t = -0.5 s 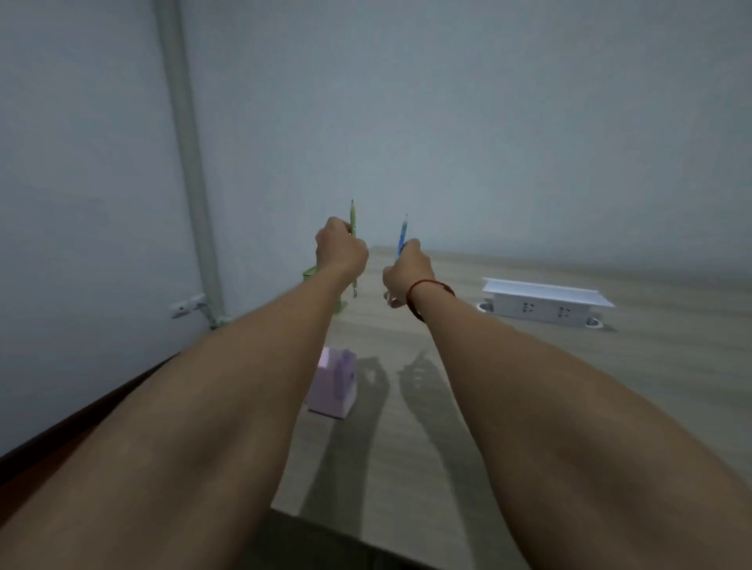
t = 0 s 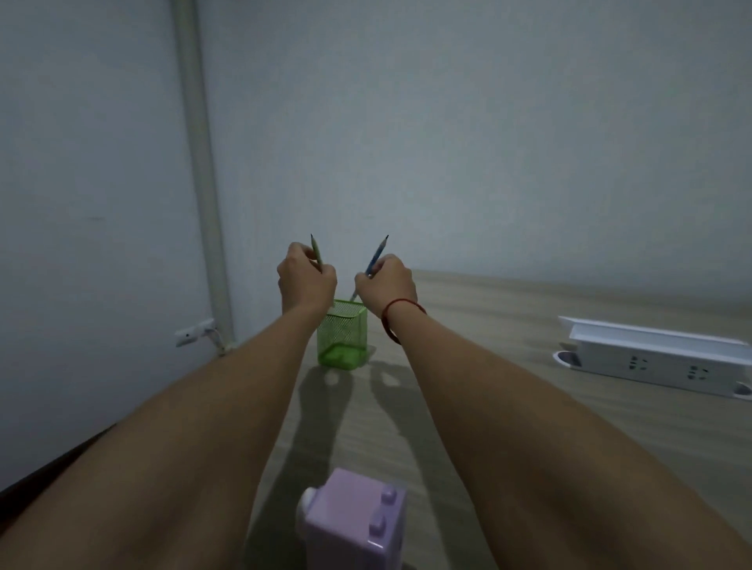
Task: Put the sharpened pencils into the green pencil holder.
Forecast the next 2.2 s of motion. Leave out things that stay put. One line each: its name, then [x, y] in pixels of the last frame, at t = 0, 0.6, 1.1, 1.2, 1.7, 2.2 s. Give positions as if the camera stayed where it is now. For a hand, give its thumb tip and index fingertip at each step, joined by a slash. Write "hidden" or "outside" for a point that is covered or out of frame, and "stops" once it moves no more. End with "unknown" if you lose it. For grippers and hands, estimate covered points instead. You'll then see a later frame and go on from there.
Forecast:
yellow-green pencil: [322, 270] [347, 332] stops
blue pencil: [370, 268] [349, 331] stops
light green patterned pencil: hidden hidden outside outside outside [517, 407]
pink patterned pencil: hidden hidden outside outside outside [652, 459]
left hand: [322, 265]/[313, 256] [359, 261]/[338, 253] [626, 534]/[550, 510] [661, 564]/[579, 537] [592, 543]/[549, 504] [511, 372]/[489, 354]
right hand: [362, 272]/[369, 271] [415, 263]/[431, 251] outside/[750, 501] outside outside/[696, 557] [631, 415]/[612, 407]

